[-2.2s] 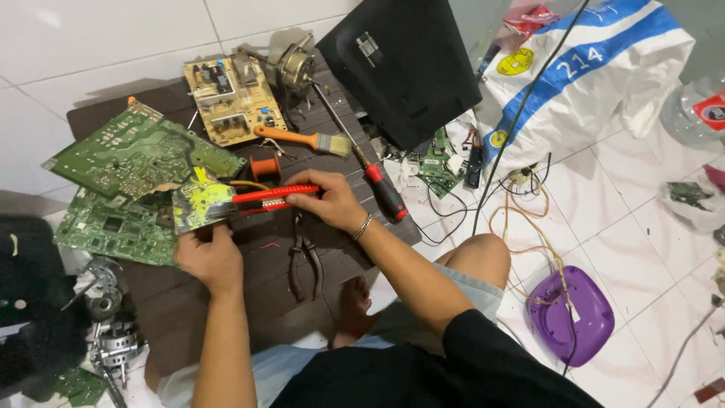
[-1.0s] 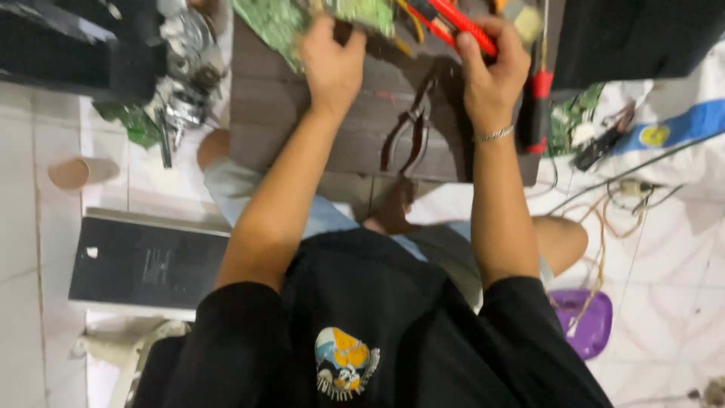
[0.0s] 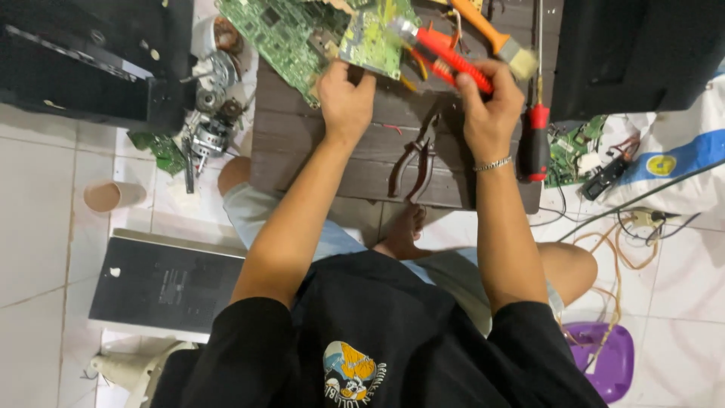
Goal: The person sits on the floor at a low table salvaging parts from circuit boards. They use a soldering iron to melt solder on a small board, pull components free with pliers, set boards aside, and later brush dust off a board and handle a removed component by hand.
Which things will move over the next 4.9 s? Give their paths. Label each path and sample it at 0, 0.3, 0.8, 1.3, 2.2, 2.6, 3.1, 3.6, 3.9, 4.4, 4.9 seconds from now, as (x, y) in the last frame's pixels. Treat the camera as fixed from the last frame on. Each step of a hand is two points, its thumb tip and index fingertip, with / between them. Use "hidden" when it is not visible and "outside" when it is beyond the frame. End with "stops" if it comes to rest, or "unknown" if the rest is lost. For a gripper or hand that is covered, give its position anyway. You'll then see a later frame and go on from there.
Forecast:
red utility knife: (444, 54) (434, 63) (431, 67) (426, 62) (429, 68) (422, 74) (420, 68) (422, 69) (418, 70) (442, 81) (439, 80)
left hand: (368, 70)/(362, 73) (371, 70)/(365, 68) (377, 74)/(370, 73) (375, 76)/(371, 74) (360, 52)/(363, 82) (364, 52)/(365, 85) (373, 51)/(372, 82) (365, 53)/(367, 82) (363, 56)/(364, 84) stops
right hand: (461, 78)/(468, 71) (456, 81)/(465, 73) (446, 82)/(456, 73) (441, 84)/(452, 74) (437, 88)/(452, 79) (430, 94)/(435, 73) (428, 92)/(433, 66) (430, 93)/(434, 69) (429, 92)/(432, 68) (434, 83)/(442, 64) (432, 85)/(439, 63)

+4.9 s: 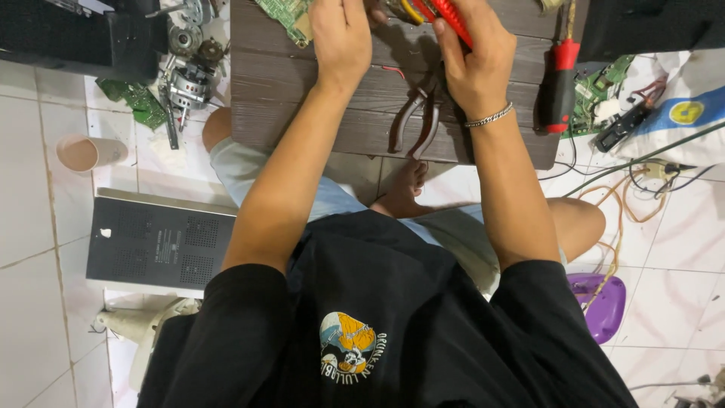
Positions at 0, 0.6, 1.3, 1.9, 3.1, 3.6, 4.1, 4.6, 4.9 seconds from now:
red utility knife: (447, 16) outside outside outside outside outside outside outside outside
left hand: outside/(368, 4) outside outside outside outside outside outside outside outside
right hand: (439, 23)/outside (461, 5)/outside (446, 18)/outside outside outside outside outside outside outside

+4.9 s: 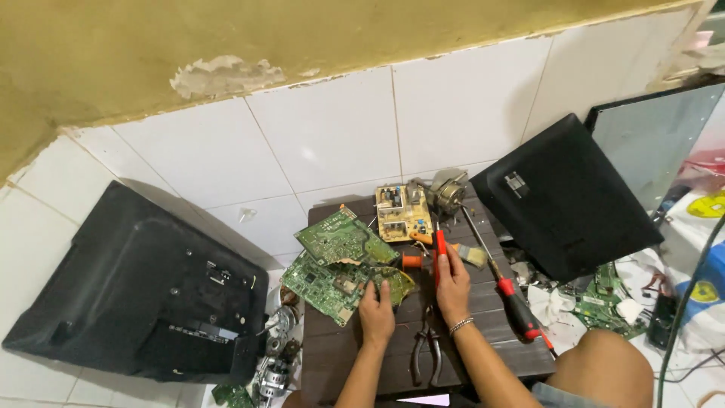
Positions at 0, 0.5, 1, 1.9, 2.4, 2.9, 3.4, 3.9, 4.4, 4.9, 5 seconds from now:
small green circuit board: (392, 284) (394, 291) (396, 290) (392, 287) (390, 286) (375, 236) (378, 236) (377, 246) (380, 250) (392, 260) (394, 261)
red utility knife: (439, 252) (429, 239) (425, 244) (422, 242) (421, 241) (432, 234) (410, 197) (401, 201) (407, 222) (409, 235) (409, 236)
left hand: (387, 286)/(378, 286) (390, 290)/(389, 294) (389, 288)/(383, 283) (386, 286)/(374, 279) (382, 285)/(371, 278) (353, 227)/(350, 223) (353, 235)/(364, 238) (354, 238)/(366, 248) (366, 242)/(374, 250) (384, 247)/(386, 248) (386, 249)/(386, 249)
right hand: (442, 260)/(442, 246) (436, 245)/(428, 238) (429, 249)/(422, 242) (427, 249)/(420, 242) (424, 247)/(417, 241) (432, 226)/(425, 223) (410, 215)/(407, 194) (400, 214)/(398, 192) (399, 228)/(397, 215) (392, 233)/(394, 226) (392, 233)/(398, 231)

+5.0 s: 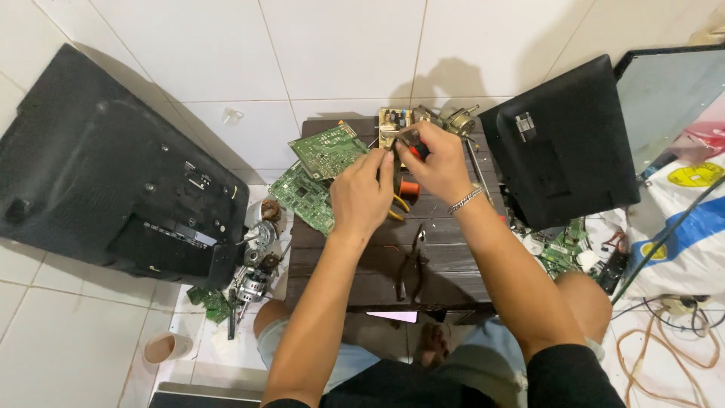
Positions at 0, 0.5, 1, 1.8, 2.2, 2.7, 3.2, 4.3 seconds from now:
small green circuit board: (395, 171) (387, 169) (383, 173) (386, 181) (387, 181) (377, 189) (369, 209) (365, 212)
red utility knife: (415, 148) (406, 152) (402, 151) (407, 145) (400, 159) (398, 168) (431, 182) (440, 201)
orange-handled paintbrush: (456, 173) (456, 173) (456, 173) (456, 173) (456, 173) (456, 173) (456, 173) (386, 177)
left hand: (390, 156)/(388, 160) (373, 155)/(378, 161) (361, 159)/(368, 155) (364, 165)/(374, 168) (362, 167)/(373, 173) (358, 178)/(366, 179) (351, 208)/(357, 207) (352, 206)/(348, 202)
right hand: (397, 144)/(404, 141) (390, 154)/(406, 151) (397, 154)/(405, 148) (404, 150)/(406, 143) (395, 161)/(397, 155) (393, 170)/(396, 160) (435, 171)/(437, 157) (368, 186)/(370, 178)

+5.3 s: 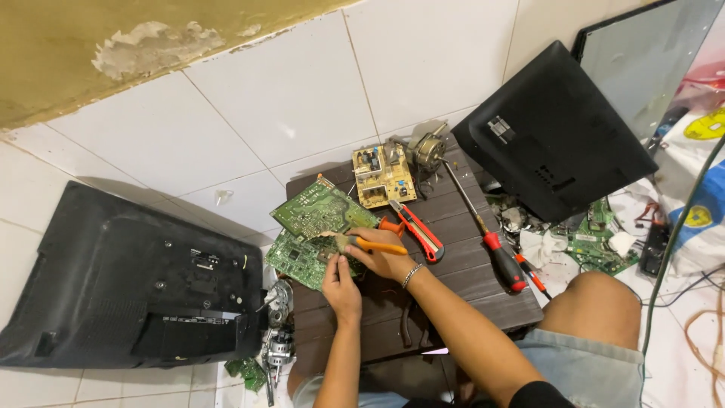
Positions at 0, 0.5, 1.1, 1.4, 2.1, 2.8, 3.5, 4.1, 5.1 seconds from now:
small green circuit board: (353, 262) (353, 259) (337, 224) (338, 214) (363, 215) (344, 221) (355, 223) (350, 236) (343, 238)
orange-handled paintbrush: (369, 245) (360, 256) (399, 214) (391, 217) (379, 220) (375, 220) (373, 229) (378, 218) (382, 219)
left hand: (342, 258)/(342, 251) (342, 255)/(342, 249) (329, 233)/(319, 228) (331, 231)/(320, 223) (347, 233)/(338, 221) (347, 228)/(323, 214) (373, 244)/(372, 238) (367, 234)/(335, 229) (309, 227)/(333, 239)
right hand: (348, 247)/(347, 235) (349, 251)/(347, 240) (393, 199)/(386, 199) (394, 199)/(382, 201) (360, 224)/(358, 224) (379, 208)/(368, 205) (395, 198)/(381, 212) (403, 196)/(400, 199) (407, 191)/(402, 197)

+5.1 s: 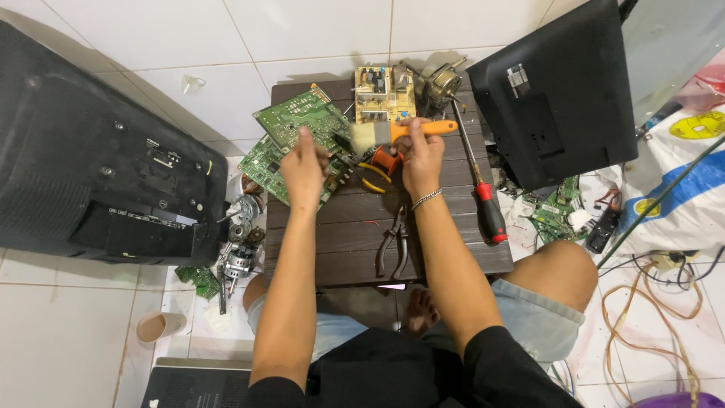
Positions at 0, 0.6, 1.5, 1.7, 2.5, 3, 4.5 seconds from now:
small green circuit board: (340, 153) (353, 138) (362, 132) (359, 135) (352, 128) (350, 128) (342, 118)
orange-handled paintbrush: (402, 131) (437, 117) (413, 118) (398, 125) (386, 132) (381, 130) (377, 134)
left hand: (307, 131)/(328, 153) (305, 129)/(309, 147) (353, 140)/(349, 143) (346, 122)/(342, 124) (338, 138)/(329, 126) (340, 146)/(330, 136) (328, 130)/(317, 119)
right hand: (418, 118)/(410, 124) (453, 113)/(442, 111) (413, 119)/(415, 112) (393, 126)/(394, 120) (383, 133)/(376, 121) (369, 142)/(366, 115) (368, 139)/(368, 118)

